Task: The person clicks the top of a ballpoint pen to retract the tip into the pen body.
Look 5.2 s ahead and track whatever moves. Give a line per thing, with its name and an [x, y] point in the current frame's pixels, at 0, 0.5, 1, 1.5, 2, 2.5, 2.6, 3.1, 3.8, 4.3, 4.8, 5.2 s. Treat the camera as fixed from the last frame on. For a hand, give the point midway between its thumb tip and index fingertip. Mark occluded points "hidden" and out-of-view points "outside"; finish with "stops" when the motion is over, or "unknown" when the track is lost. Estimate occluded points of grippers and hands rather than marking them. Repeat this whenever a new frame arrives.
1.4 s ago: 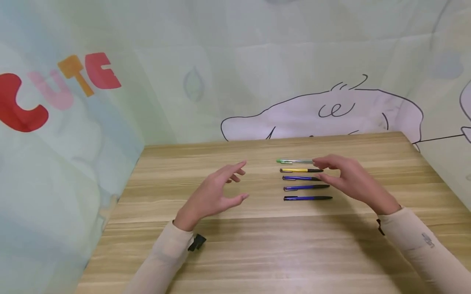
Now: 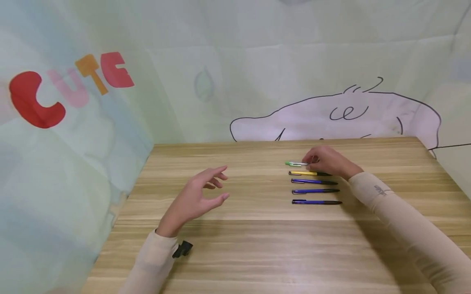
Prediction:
green and clear pen: [305, 164] [306, 164] [311, 164] [314, 172] [311, 174] [306, 175] [305, 174] [303, 173] [307, 174] [314, 164] [311, 161] [309, 164]
left hand: [220, 181] [214, 180] [235, 169] [260, 158] [286, 158] [294, 163] [294, 163] [295, 163] [280, 165] [251, 173] [229, 173] [217, 177]
right hand: [295, 165] [295, 165] [303, 166] [302, 172] [298, 174] [293, 172] [292, 172] [290, 168] [293, 172] [301, 163] stops

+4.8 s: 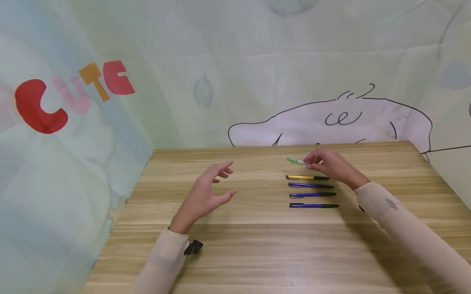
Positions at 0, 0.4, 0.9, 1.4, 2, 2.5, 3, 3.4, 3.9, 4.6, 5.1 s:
green and clear pen: [306, 164] [304, 166] [301, 166] [297, 168] stops
left hand: [227, 177] [215, 180] [208, 182] [204, 184] [217, 180] [235, 172] [256, 165] [273, 164] [287, 168] stops
right hand: [296, 166] [294, 167] [292, 168] [295, 169] [297, 177] [298, 173] [299, 177] [296, 182] [293, 180] [288, 177] [288, 176]

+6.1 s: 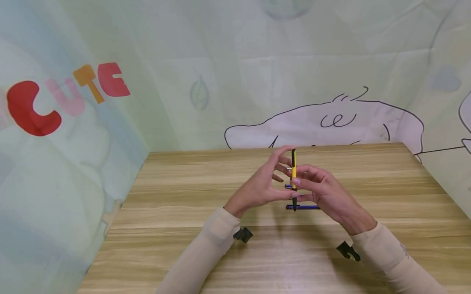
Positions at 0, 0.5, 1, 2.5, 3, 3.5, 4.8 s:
yellow and black pen: hidden hidden hidden [304, 179] [307, 178] [294, 179] [294, 179]
blue and black pen: [289, 186] [289, 186] [289, 186] [289, 186] [289, 186] [289, 186] [307, 180]
left hand: [287, 170] [286, 170] [282, 171] [232, 183] [214, 184] [202, 185] [223, 176]
right hand: [282, 177] [283, 178] [286, 180] [294, 180] [294, 179] [295, 182] [297, 182]

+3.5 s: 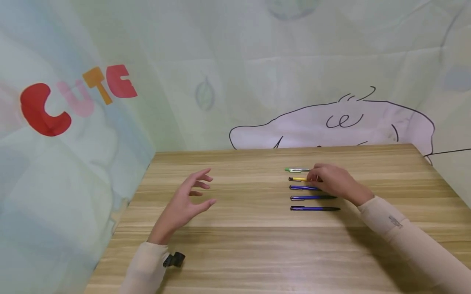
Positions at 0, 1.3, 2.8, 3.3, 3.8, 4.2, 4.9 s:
blue and black pen: [311, 188] [311, 181] [305, 188] [299, 190] [297, 186] [295, 183] [295, 181]
left hand: [206, 184] [227, 176] [264, 166] [274, 165] [283, 167] [286, 168] [289, 169]
right hand: [299, 183] [301, 183] [293, 190] [287, 188] [284, 183] [283, 180] [284, 177]

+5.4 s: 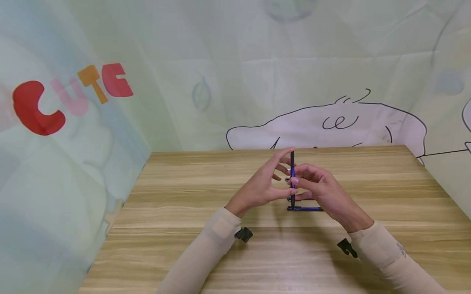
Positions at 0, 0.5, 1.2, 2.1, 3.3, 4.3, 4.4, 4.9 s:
blue and black pen: [293, 180] [295, 184] [297, 182] [308, 182] [303, 190] stops
blue and black pen: [289, 199] [289, 199] [289, 199] [289, 199] [289, 199] [315, 196] [317, 196] [315, 191]
left hand: [286, 169] [286, 170] [266, 168] [225, 175] [206, 182] [226, 176] [228, 176] [237, 172]
right hand: [281, 177] [281, 178] [287, 180] [299, 185] [299, 195] [301, 198] [302, 198] [301, 193]

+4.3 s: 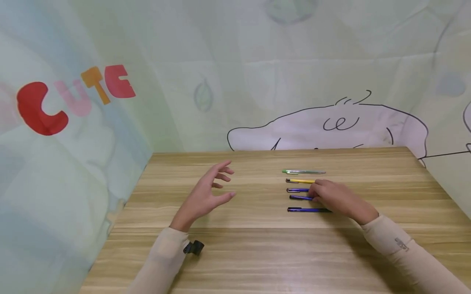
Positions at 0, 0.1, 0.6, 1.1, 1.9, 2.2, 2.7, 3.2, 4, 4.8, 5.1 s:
blue and black pen: [311, 198] [313, 198] [311, 193] [308, 194] hidden hidden [297, 186] [297, 183] [289, 186] hidden [295, 188]
left hand: [226, 177] [228, 176] [237, 173] [249, 169] [270, 167] [277, 169] [281, 169] [282, 169] [281, 168] [269, 171] [261, 175]
right hand: [302, 199] [302, 199] [301, 194] [297, 192] [288, 185] [284, 184] [280, 180] [279, 178] [278, 178] [284, 183] [289, 184]

